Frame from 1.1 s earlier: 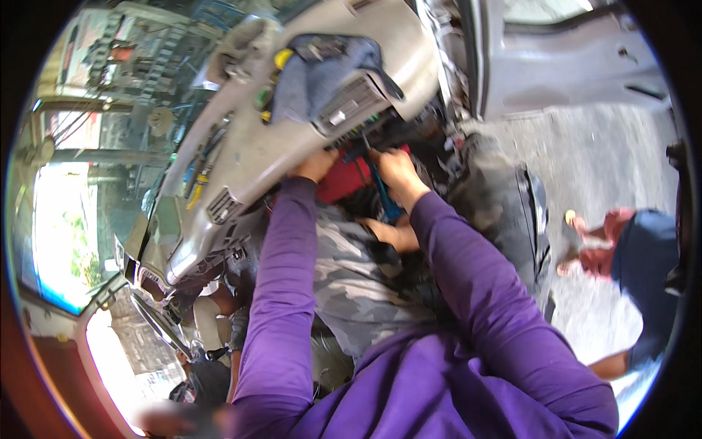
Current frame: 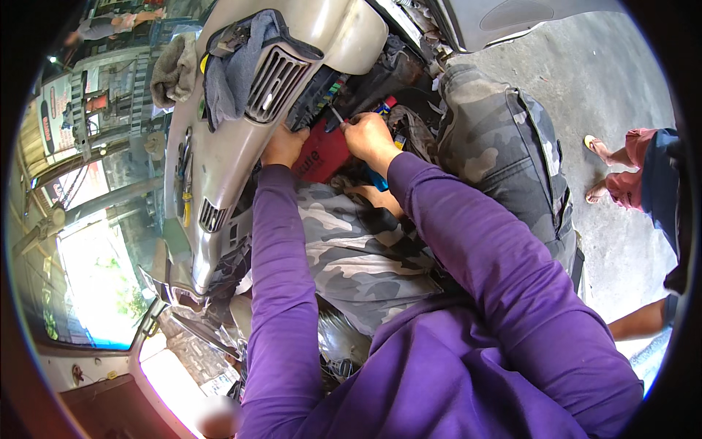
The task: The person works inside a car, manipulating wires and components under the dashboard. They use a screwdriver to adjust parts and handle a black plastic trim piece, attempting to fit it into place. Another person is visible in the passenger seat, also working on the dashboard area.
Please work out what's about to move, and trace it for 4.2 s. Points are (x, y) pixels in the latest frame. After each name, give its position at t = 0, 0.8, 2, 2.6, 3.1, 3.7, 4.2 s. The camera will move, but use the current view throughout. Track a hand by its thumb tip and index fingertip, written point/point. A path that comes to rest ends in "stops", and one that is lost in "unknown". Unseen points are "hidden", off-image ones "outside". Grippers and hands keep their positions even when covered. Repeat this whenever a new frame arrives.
blue-handled screwdriver: (370, 166) (374, 167) (385, 157) (416, 122) (414, 144) (409, 195) (387, 323)
left hand: (307, 133)/(284, 106) (312, 132)/(288, 108) (322, 125)/(299, 105) (345, 147)/(338, 138) (346, 134)/(359, 113) (328, 136)/(343, 127) (319, 321)/(325, 319)
right hand: (341, 124)/(349, 127) (339, 113)/(342, 120) (348, 104)/(345, 108) (365, 80)/(364, 82) (351, 139)/(353, 131) unknown

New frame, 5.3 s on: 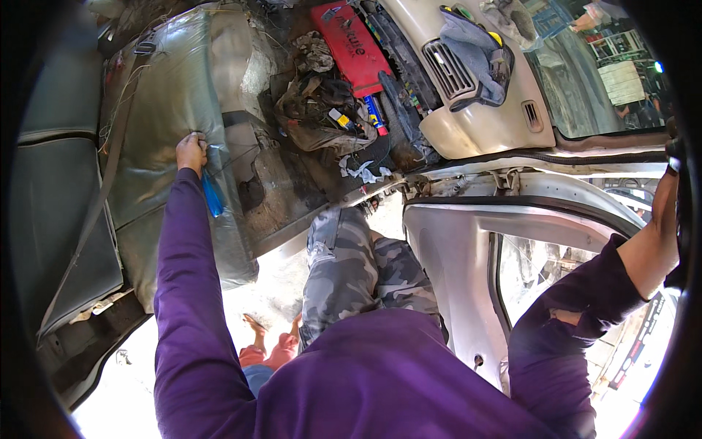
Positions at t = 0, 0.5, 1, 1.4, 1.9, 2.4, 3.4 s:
blue-handled screwdriver: (208, 187) (205, 186) (233, 165) (406, 108) (305, 74) (429, 72) hidden
left hand: (194, 133)/(203, 136) (191, 129)/(200, 132) (220, 100)/(223, 108) (376, 59)/(379, 67) (331, 49)/(339, 45) (378, 44)/(393, 41) (383, 40)/(399, 39)

